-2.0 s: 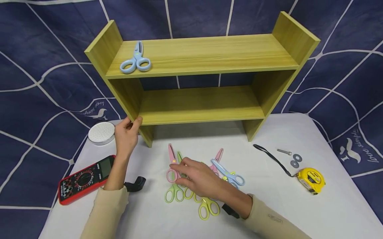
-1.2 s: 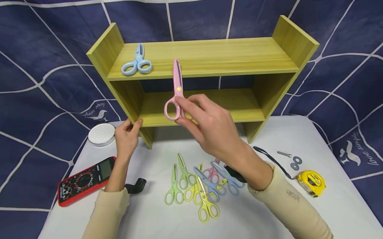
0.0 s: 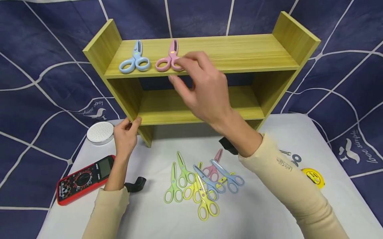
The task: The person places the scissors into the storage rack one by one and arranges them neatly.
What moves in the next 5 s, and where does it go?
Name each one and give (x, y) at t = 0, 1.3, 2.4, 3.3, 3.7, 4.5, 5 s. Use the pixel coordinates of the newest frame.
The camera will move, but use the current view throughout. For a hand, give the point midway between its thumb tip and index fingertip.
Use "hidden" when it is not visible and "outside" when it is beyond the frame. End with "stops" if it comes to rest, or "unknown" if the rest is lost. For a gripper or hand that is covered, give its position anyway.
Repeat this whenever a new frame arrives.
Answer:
light green scissors: (184, 171) (183, 171) (181, 152) (210, 73) (207, 61) (204, 55) (204, 55)
right hand: (168, 72) (181, 183) (177, 171) (208, 88) (206, 66) (208, 107) (207, 186)

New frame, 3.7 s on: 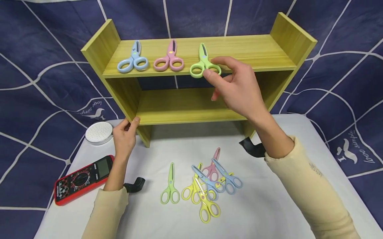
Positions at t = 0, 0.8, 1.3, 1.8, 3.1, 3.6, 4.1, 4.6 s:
light blue scissors: (204, 179) (204, 179) (205, 179) (211, 183) (219, 178) (249, 102) (247, 78) (236, 56)
right hand: (203, 66) (206, 107) (206, 186) (218, 198) (219, 196) (246, 122) (258, 90) (245, 53)

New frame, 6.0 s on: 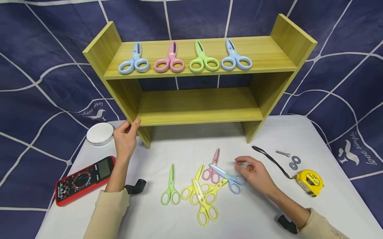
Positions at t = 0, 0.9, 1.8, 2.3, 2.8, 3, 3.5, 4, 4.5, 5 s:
light blue scissors: (227, 177) (226, 177) (242, 156) (269, 81) (272, 66) (268, 58) (265, 53) stops
right hand: (235, 166) (229, 194) (237, 175) (267, 99) (284, 67) (280, 56) (277, 59) (228, 152) (204, 218) (204, 221)

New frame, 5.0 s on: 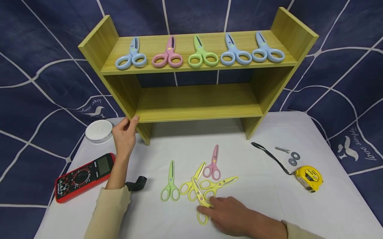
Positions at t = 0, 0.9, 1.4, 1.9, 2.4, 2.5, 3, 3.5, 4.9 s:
yellow scissors: (201, 200) (190, 148) (168, 125) (159, 108) stops
light green scissors: (171, 181) (171, 181) (171, 181) (171, 181) (171, 181) (171, 181) (171, 182) (168, 181) (181, 132)
right hand: (204, 218) (187, 165) (164, 132) (156, 112) (156, 123) (159, 138) (166, 197) (165, 194) (180, 140)

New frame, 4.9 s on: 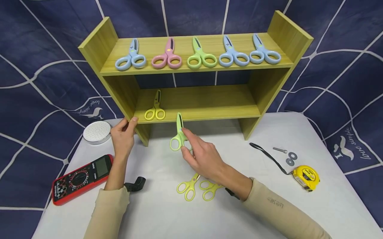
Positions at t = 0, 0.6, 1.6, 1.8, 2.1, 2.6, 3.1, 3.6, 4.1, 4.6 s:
light green scissors: (180, 133) (178, 114) (179, 106) stops
yellow scissors: (192, 183) (192, 183) (193, 181) (193, 181) (192, 181) (191, 178) (199, 139) (204, 123) (200, 107) (199, 104)
right hand: (179, 141) (180, 123) (181, 197) (183, 198) (184, 197) (189, 195) (197, 154) (203, 132) (200, 113) (201, 130)

